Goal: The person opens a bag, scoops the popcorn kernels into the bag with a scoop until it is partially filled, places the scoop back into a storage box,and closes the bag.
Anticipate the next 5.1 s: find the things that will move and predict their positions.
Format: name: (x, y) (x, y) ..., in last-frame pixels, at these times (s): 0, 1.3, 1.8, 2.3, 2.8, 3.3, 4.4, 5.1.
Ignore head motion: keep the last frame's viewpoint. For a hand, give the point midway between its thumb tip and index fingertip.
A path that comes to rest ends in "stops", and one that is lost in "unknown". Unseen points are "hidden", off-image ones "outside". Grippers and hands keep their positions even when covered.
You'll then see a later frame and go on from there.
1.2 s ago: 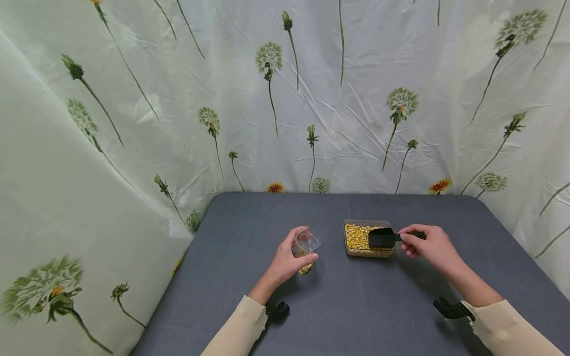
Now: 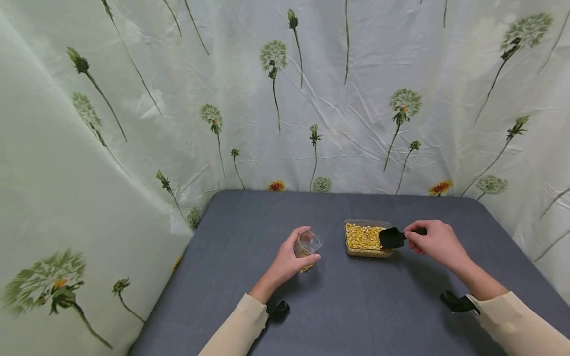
black plastic scoop: (396, 237) (380, 238) (384, 239) (387, 240) (387, 237) (388, 233) (357, 233) (339, 235)
right hand: (404, 236) (386, 236) (393, 237) (401, 240) (402, 240) (402, 236) (372, 234) (353, 234)

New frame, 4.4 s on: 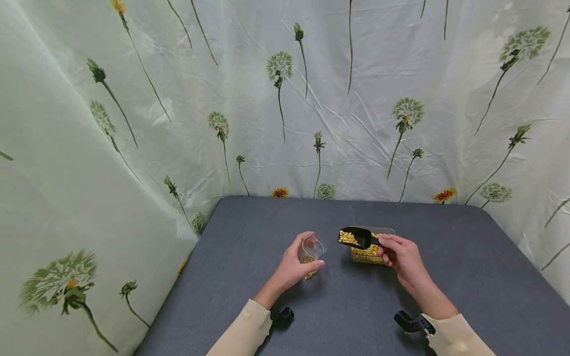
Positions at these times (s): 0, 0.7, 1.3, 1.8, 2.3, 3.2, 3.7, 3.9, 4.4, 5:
black plastic scoop: (362, 238) (343, 240) (333, 244) (328, 245) (327, 245) (327, 245) (337, 240) (343, 237) (366, 238) (388, 243)
right hand: (376, 240) (357, 240) (345, 241) (339, 241) (336, 242) (336, 245) (351, 239) (358, 237) (379, 238) (400, 242)

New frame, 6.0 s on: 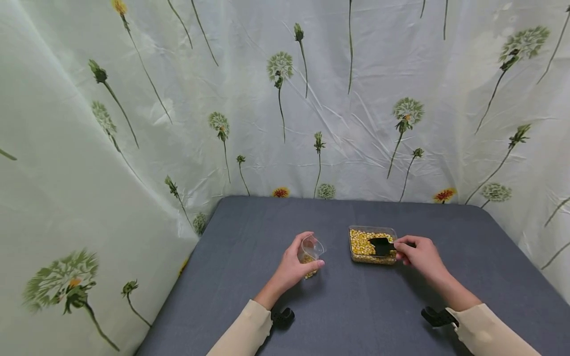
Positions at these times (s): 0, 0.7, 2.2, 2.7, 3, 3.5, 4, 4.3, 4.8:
black plastic scoop: (387, 246) (382, 246) (391, 242) (388, 236) (382, 232) (365, 233) (349, 237) (341, 240) (335, 243)
right hand: (394, 246) (388, 245) (406, 245) (403, 239) (398, 235) (381, 235) (364, 237) (355, 240) (348, 241)

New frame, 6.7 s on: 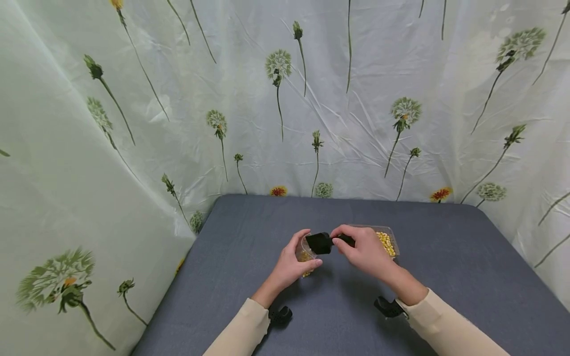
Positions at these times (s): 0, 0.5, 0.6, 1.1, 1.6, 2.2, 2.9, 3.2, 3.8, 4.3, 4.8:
black plastic scoop: (324, 242) (326, 243) (327, 241) (349, 237) (376, 239) (396, 240) (379, 242) (377, 243) (382, 244) (385, 242) (385, 238)
right hand: (329, 242) (334, 241) (337, 240) (362, 237) (388, 239) (404, 237) (388, 240) (384, 240) (395, 244) (399, 245) (401, 241)

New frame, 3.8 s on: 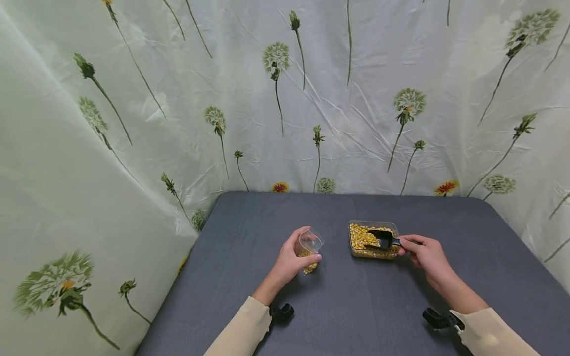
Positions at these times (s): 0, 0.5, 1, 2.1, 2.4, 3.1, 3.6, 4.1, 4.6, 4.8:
black plastic scoop: (385, 240) (388, 239) (387, 235) (365, 232) (354, 233) (333, 237) (324, 239) (323, 240) (327, 238) (333, 234)
right hand: (398, 240) (402, 241) (404, 237) (380, 235) (369, 235) (347, 236) (336, 236) (330, 238) (336, 236) (345, 232)

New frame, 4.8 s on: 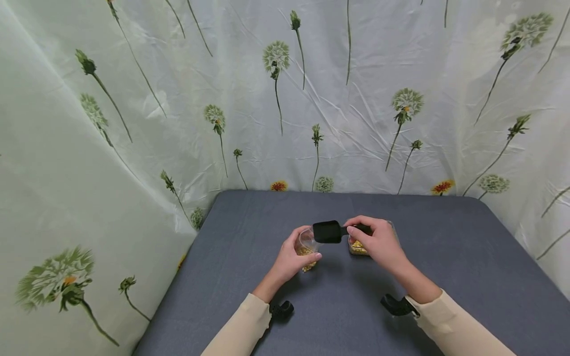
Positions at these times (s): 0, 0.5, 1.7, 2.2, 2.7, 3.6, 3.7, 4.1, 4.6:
black plastic scoop: (332, 231) (350, 227) (386, 237) (381, 238) (374, 236) (379, 235) stops
right hand: (344, 229) (363, 227) (398, 235) (390, 236) (380, 234) (392, 237) stops

